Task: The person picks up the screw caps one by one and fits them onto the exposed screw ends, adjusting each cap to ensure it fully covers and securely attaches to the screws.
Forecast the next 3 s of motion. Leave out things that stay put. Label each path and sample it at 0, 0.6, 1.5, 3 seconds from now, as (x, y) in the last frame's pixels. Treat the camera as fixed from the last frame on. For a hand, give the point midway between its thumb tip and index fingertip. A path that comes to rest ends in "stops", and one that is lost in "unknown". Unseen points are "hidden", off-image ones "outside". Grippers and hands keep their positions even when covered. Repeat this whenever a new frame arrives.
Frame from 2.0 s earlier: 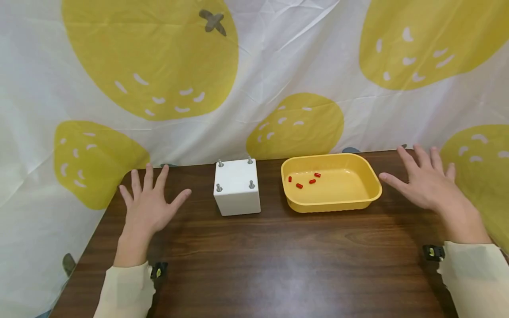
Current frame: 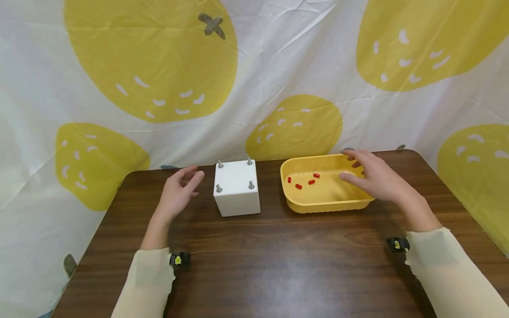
left hand: (207, 169) (218, 168) (223, 171) (223, 171)
right hand: (338, 164) (325, 169) (313, 173) (310, 182)

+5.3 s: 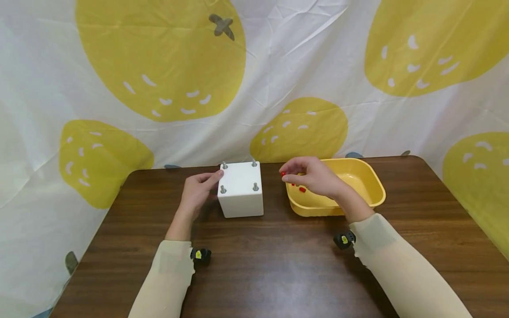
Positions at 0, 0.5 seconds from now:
small red screw cap: (283, 174) (268, 175)
right hand: (283, 176) (269, 178)

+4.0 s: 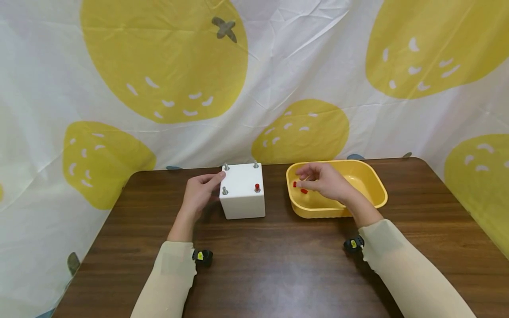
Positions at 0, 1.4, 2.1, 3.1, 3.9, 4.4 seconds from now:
small red screw cap: (304, 191) (303, 190) (303, 190) (294, 178) (276, 172) (257, 172)
right hand: (297, 179) (302, 190) (303, 191) (293, 180) (276, 175) (258, 174)

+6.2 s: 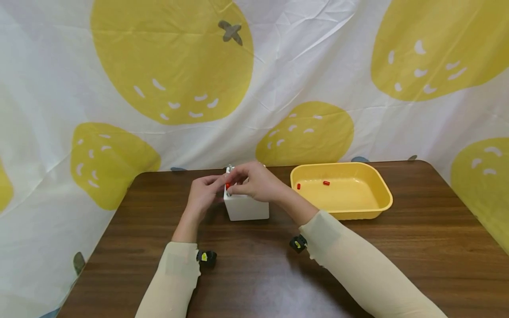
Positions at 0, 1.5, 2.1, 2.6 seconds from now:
right hand: (231, 187) (241, 185) (264, 173) (288, 167)

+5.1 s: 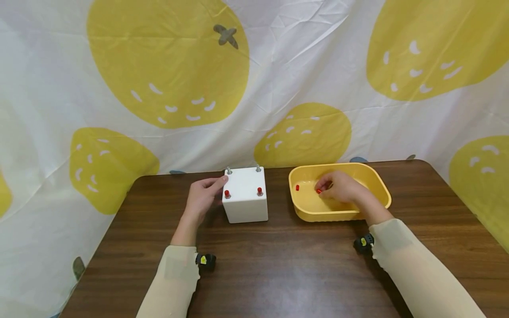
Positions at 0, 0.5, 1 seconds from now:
small red screw cap: (319, 191) (319, 188) (314, 178)
right hand: (317, 191) (317, 190) (312, 180)

